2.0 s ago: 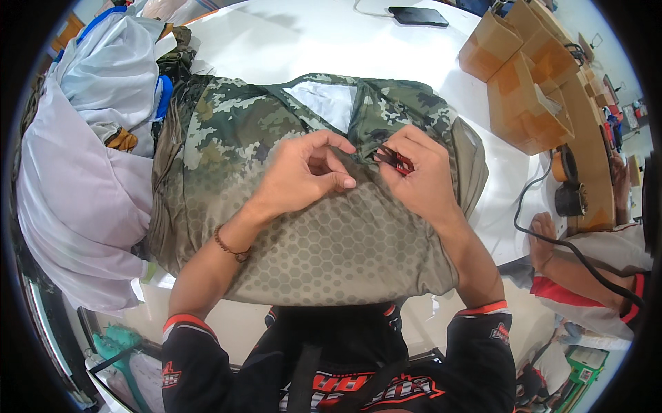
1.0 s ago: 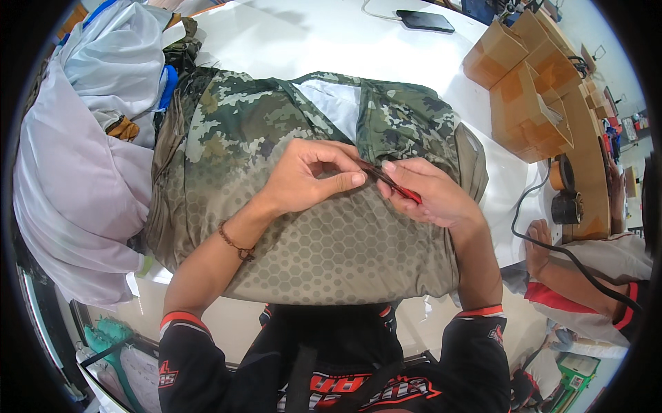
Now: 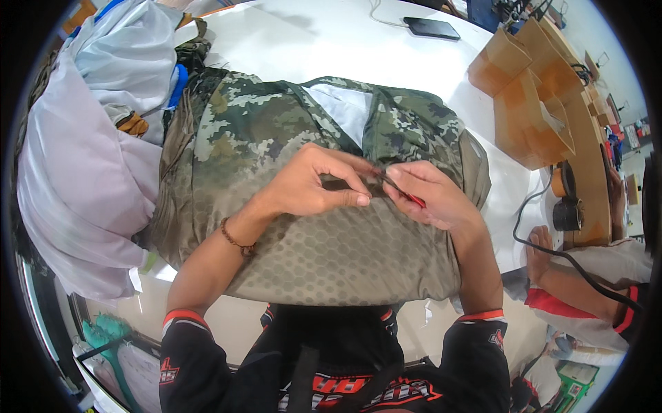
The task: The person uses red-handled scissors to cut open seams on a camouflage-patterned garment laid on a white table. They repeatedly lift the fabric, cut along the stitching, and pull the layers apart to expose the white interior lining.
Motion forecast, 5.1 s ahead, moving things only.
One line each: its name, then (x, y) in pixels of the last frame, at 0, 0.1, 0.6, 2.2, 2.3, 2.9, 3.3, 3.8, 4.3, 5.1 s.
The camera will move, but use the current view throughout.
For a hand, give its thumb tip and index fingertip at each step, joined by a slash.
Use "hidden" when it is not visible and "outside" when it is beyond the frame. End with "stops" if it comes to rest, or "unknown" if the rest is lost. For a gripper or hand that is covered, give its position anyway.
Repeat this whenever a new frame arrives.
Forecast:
red-handled scissors: (403, 192) (409, 195) (435, 150) hidden hidden (401, 163) (396, 168) (481, 154) (477, 212) (407, 187)
camouflage-patterned garment: (326, 196) (324, 198) (296, 188) (323, 197) (322, 198) (324, 193) (322, 197) (329, 193) (312, 206) (323, 184)
left hand: (363, 201)/(364, 196) (353, 207)/(354, 204) (183, 328)/(183, 307) (352, 169)/(347, 158) (351, 169)/(348, 158) (326, 195)/(326, 199) (210, 307)/(231, 288) (340, 103)/(355, 82) (195, 128)/(189, 123) (204, 101)/(202, 79)
right hand: (388, 171)/(396, 200) (395, 174)/(398, 198) (411, 149)/(416, 158) (384, 169)/(378, 172) (384, 167)/(379, 170) (379, 162)/(392, 155) (390, 169)/(391, 148) (457, 157)/(458, 144) (458, 231)/(457, 215) (388, 193)/(397, 181)

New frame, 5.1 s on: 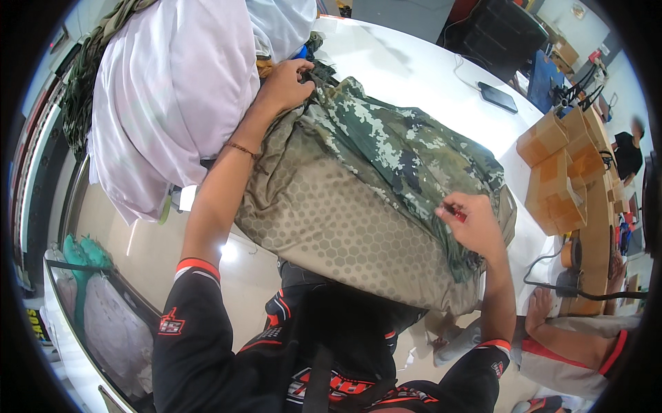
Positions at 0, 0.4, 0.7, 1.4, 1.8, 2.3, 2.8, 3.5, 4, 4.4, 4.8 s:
red-handled scissors: (455, 213) (502, 169) (501, 174) (502, 205) (501, 212) (499, 220) (498, 228) (509, 217) (506, 214) (503, 211) (446, 155)
camouflage-patterned garment: (378, 196) (378, 192) (377, 188) (379, 188) (400, 190) (389, 189) (397, 199) (382, 189) (388, 194) (383, 193) (379, 189)
left hand: (309, 84)/(313, 66) (323, 82)/(315, 78) (314, 64)/(314, 67) (303, 64)/(306, 68) (274, 164)/(285, 140) (356, 129)/(357, 123) (393, 156)/(407, 146) (397, 152)/(412, 134) (377, 169)/(401, 159) (362, 118)/(354, 104) (358, 105)/(347, 94)
right hand: (440, 213)/(448, 207) (493, 168)/(489, 171) (492, 169)/(489, 173) (491, 210)/(495, 193) (485, 253)/(486, 238) (494, 161)/(498, 161) (477, 211)/(486, 218) (493, 204)/(494, 198) (516, 233)/(515, 226) (482, 211)/(489, 203) (425, 148)/(423, 156)

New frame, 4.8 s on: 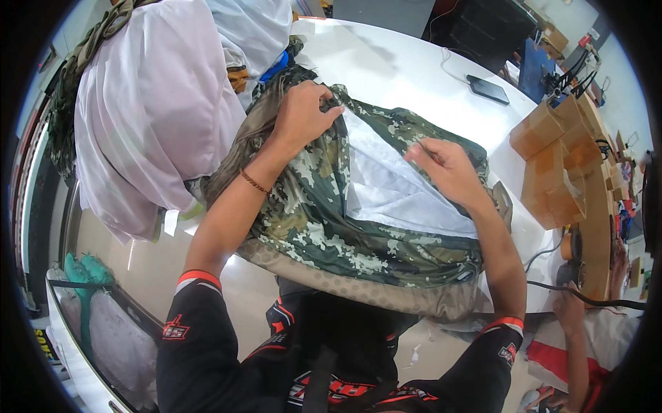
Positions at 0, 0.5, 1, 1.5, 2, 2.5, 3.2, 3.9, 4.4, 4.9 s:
red-handled scissors: (434, 157) (383, 122) (379, 110) (382, 125) (368, 126) (381, 128) (386, 117) (362, 138) (378, 137) (347, 153)
camouflage-patterned garment: (367, 194) (362, 194) (360, 190) (361, 190) (359, 193) (361, 194) (362, 190) (358, 187) (359, 188) (353, 195)
left hand: (340, 110)/(329, 99) (344, 101)/(340, 104) (313, 86)/(311, 90) (301, 182)/(322, 169) (317, 141)/(326, 125) (339, 124)/(338, 118) (313, 82)/(319, 91) (326, 90)/(326, 102) (317, 93)/(318, 103) (200, 251)/(197, 255)
right hand: (411, 151)/(410, 159) (361, 122)/(359, 128) (357, 117)/(357, 118) (362, 131)/(360, 129) (340, 131)/(342, 134) (348, 141)/(349, 130) (365, 116)/(363, 115) (360, 114)/(346, 143) (367, 108)/(362, 127) (322, 168)/(324, 151)

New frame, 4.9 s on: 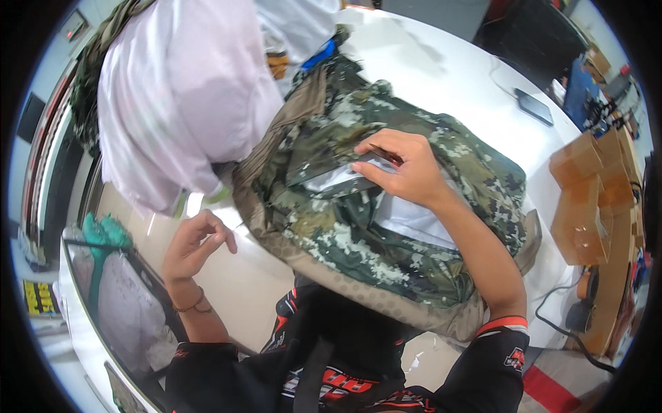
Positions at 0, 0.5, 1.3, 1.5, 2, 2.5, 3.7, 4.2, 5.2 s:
red-handled scissors: (388, 157) (367, 177) (367, 150) (367, 143) (367, 129) hidden (342, 188) (341, 181) (346, 175)
camouflage-patterned garment: (388, 201) (370, 211) (426, 203) (421, 199) (406, 202) (429, 214) (383, 186) (375, 172) (365, 174)
left hand: (223, 236)/(219, 239) (214, 240)/(207, 227) (304, 134)/(309, 119) (293, 136)/(297, 123) (328, 154)/(329, 148) (312, 124)/(316, 122) (319, 138)/(324, 142) (329, 146)/(331, 148) (329, 148)/(331, 151)
right hand: (359, 168)/(364, 151) (344, 183)/(337, 165) (315, 117)/(319, 108) (308, 121)/(317, 113) (340, 128)/(352, 126) (330, 104)/(324, 121) (347, 162)/(328, 187) (350, 156)/(330, 178) (362, 152)/(339, 178)

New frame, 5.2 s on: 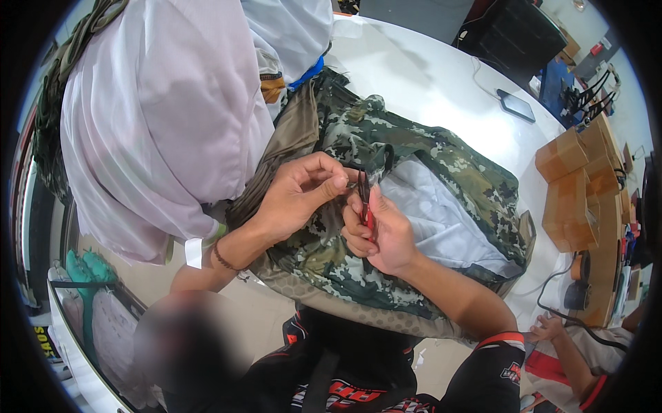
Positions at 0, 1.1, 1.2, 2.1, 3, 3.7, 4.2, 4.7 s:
red-handled scissors: (366, 208) (405, 161) (405, 162) (378, 218) (449, 205) (526, 247) (548, 228) (528, 165)
camouflage-patterned garment: (398, 212) (414, 239) (416, 241) (411, 249) (413, 248) (427, 232) (412, 225) (419, 227)
left hand: (344, 180)/(345, 182) (367, 194)/(355, 169) (370, 189)/(357, 169) (336, 183)/(332, 180) (266, 257)/(259, 246) (376, 161)/(372, 143) (254, 244)/(261, 209) (417, 169)/(419, 143)
right hand: (381, 181)/(358, 212) (378, 170)/(375, 173) (378, 171)/(373, 174) (376, 188)/(367, 229) (444, 158)/(420, 184) (512, 251)/(518, 243) (526, 232)/(526, 220) (520, 163)/(522, 158)

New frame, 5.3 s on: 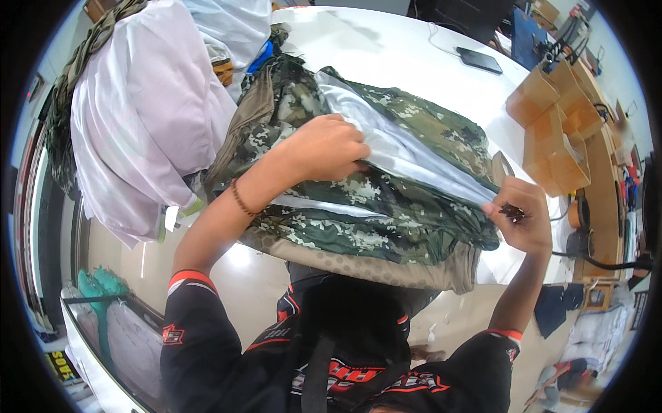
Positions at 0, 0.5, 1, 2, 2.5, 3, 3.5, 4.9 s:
red-handled scissors: (513, 213) (512, 193) (440, 162) (342, 91) (353, 95) (357, 96) (376, 100) (359, 91)
left hand: (359, 167)/(357, 159) (324, 190)/(327, 170) (316, 113)/(320, 104) (329, 116)/(316, 103) (336, 124)/(321, 111) (333, 111)/(333, 97) (331, 111)/(330, 107) (203, 264)/(210, 252)
right hand: (486, 207)/(500, 210) (497, 197)/(504, 190) (418, 166)/(425, 160) (330, 106)/(341, 110) (338, 104)/(344, 112) (345, 110)/(352, 117) (356, 83)/(364, 108) (335, 93)/(347, 107)

